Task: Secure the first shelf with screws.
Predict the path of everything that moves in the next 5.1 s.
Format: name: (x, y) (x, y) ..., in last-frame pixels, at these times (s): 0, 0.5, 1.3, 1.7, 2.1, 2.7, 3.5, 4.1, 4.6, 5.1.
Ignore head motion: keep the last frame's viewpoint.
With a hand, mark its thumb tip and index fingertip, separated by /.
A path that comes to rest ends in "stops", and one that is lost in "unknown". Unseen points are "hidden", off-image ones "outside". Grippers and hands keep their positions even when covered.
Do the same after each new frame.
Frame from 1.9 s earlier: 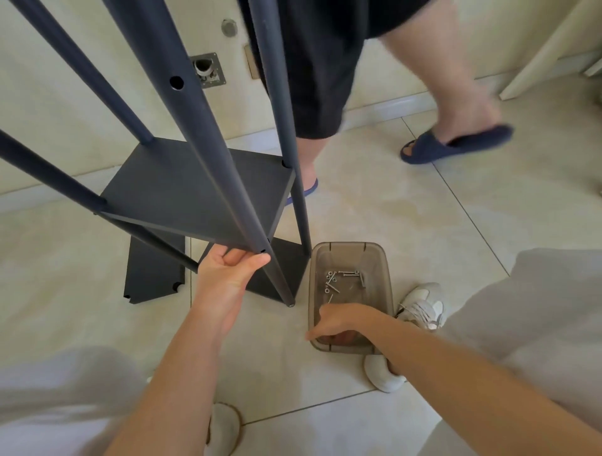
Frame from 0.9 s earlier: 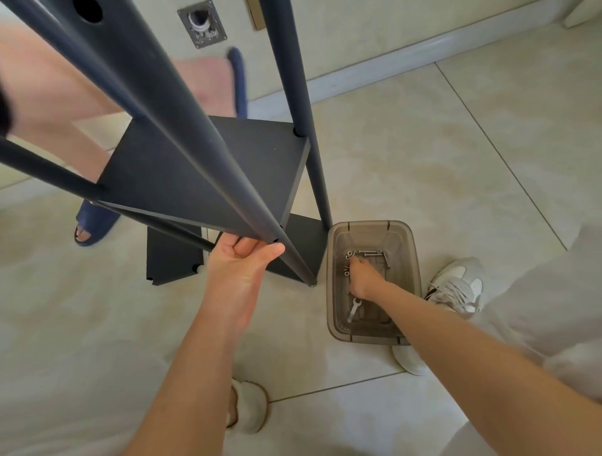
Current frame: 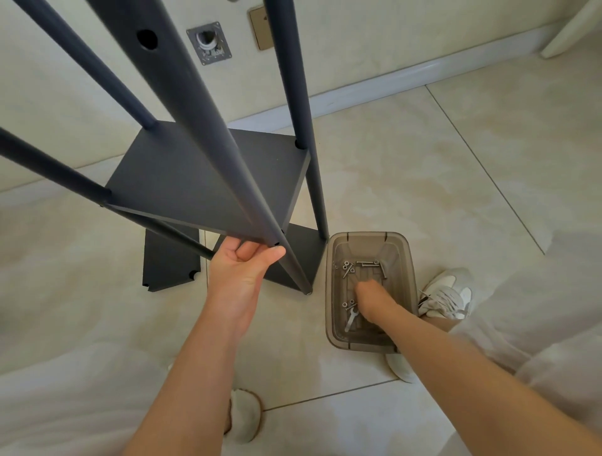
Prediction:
black metal shelf rack: (212, 179) (206, 179) (197, 181) stops
left hand: (280, 252)/(266, 222) (284, 251)/(268, 224) (290, 251)/(269, 229) (287, 254)/(268, 228) (282, 258)/(274, 231) (259, 239)/(270, 238) (261, 238)/(266, 228) stops
right hand: (365, 301)/(359, 297) (333, 255)/(328, 250) (303, 271)/(290, 261) (300, 270)/(294, 262) (292, 273)/(287, 268) (293, 271)/(285, 264) (293, 271)/(285, 265) stops

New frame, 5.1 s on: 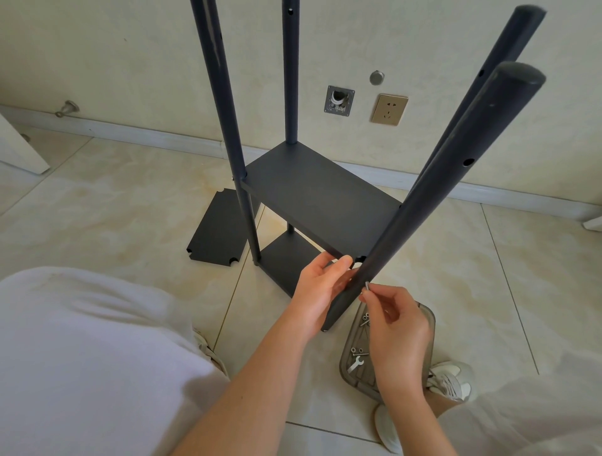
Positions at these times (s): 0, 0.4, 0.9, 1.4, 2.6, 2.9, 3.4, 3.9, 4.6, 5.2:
black metal shelf rack: (322, 196) (322, 196) (321, 195) (319, 193) (327, 187) (328, 186) (330, 191) (334, 197) (339, 198) (340, 198)
left hand: (350, 257)/(355, 253) (351, 259)/(356, 253) (353, 254)/(355, 253) (353, 247)/(353, 248) (373, 267)/(369, 234) (370, 268)/(373, 229) (372, 267)/(368, 239) (370, 273)/(366, 252) (372, 272)/(367, 248) (373, 271)/(370, 244)
right hand: (368, 294)/(367, 288) (367, 286)/(376, 279) (362, 277)/(373, 255) (363, 269)/(371, 251) (360, 265)/(368, 232) (372, 257)/(375, 228) (389, 269)/(388, 256) (373, 343)/(368, 341) (355, 350)/(356, 340) (356, 339)/(358, 344)

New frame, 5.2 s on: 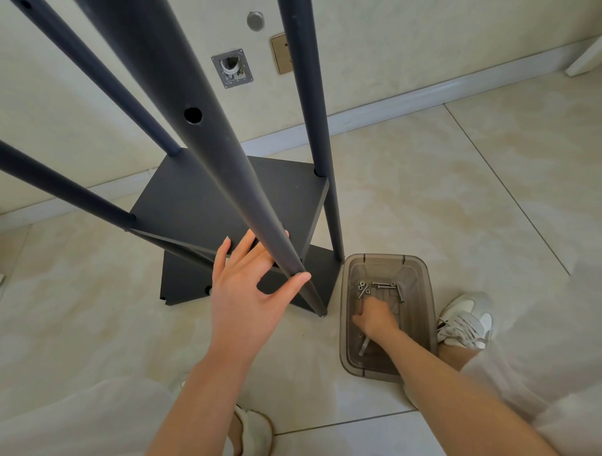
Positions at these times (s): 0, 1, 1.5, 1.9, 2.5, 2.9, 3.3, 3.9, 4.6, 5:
black metal shelf rack: (230, 207) (230, 206) (223, 203) (224, 193) (136, 213) (168, 288) (168, 317) (179, 324) (183, 316) (188, 315)
small metal nut: hidden (374, 235) (310, 258) (282, 255) (235, 251) (199, 248) (202, 283) (211, 291) hidden hidden
left hand: (308, 273)/(294, 241) (307, 273)/(297, 249) (307, 274)/(296, 255) (308, 255)/(298, 236) (161, 210)/(156, 216) (151, 296)/(151, 298) (157, 340)/(172, 334) (179, 342)/(179, 346) (178, 342)/(156, 274) (181, 341)/(165, 282)
right hand: (357, 316)/(360, 320) (371, 231)/(372, 230) (303, 254)/(305, 262) (302, 255)/(304, 253) (216, 207)/(229, 202) (194, 246)/(210, 240) (198, 283)/(210, 275) (209, 293)/(218, 284) (212, 298)/(223, 293) (214, 303)/(225, 298)

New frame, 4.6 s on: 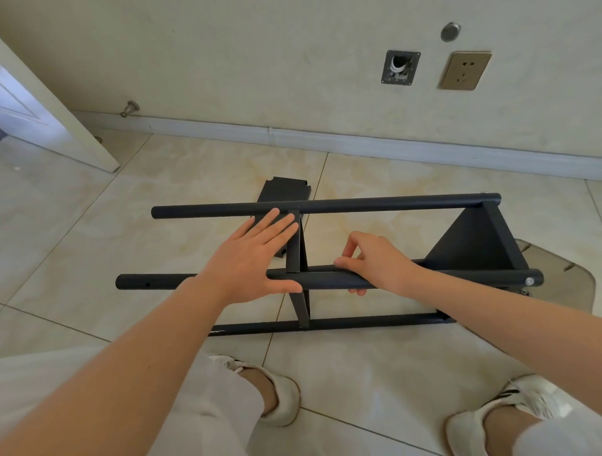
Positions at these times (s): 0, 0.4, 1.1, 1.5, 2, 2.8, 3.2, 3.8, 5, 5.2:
left hand: (305, 283)/(297, 218) (305, 283)/(300, 228) (298, 310)/(296, 252) stops
right hand: (332, 260)/(342, 260) (331, 265)/(342, 266) (294, 288)/(295, 295) (290, 289)/(290, 291) (289, 291)/(288, 296) (292, 296)/(289, 300) (292, 297)/(289, 301) (289, 297)/(292, 302) (294, 298)/(294, 300) (295, 298)/(293, 298)

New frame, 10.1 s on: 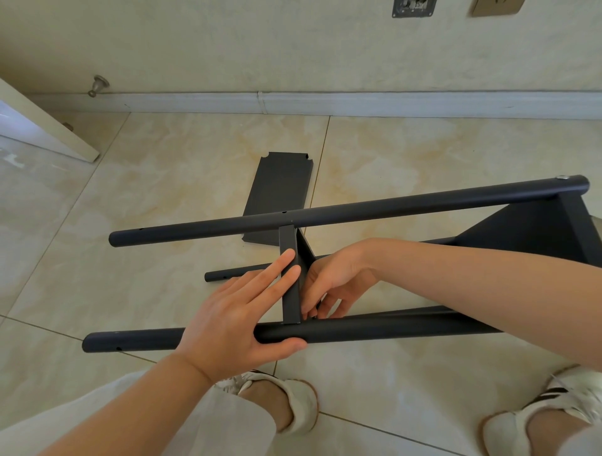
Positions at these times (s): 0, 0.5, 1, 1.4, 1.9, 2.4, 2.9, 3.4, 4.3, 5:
silver screw: hidden hidden hidden hidden hidden hidden hidden (293, 329) (295, 316) (285, 264)
left hand: (308, 338)/(297, 265) (307, 338)/(297, 264) (305, 336)/(296, 265) (306, 334)/(295, 265) (305, 335)/(296, 264) (305, 335)/(295, 264) (305, 334)/(296, 263) (310, 332)/(294, 278) (215, 314)/(216, 308) (195, 264)/(195, 254)
right hand: (300, 312)/(302, 319) (301, 314)/(302, 320) (295, 313)/(295, 318) (296, 312)/(299, 317) (299, 309)/(303, 316) (296, 312)/(299, 319) (296, 311)/(292, 316) (315, 336)/(316, 331) (331, 323)/(317, 317) (318, 270)/(304, 269)

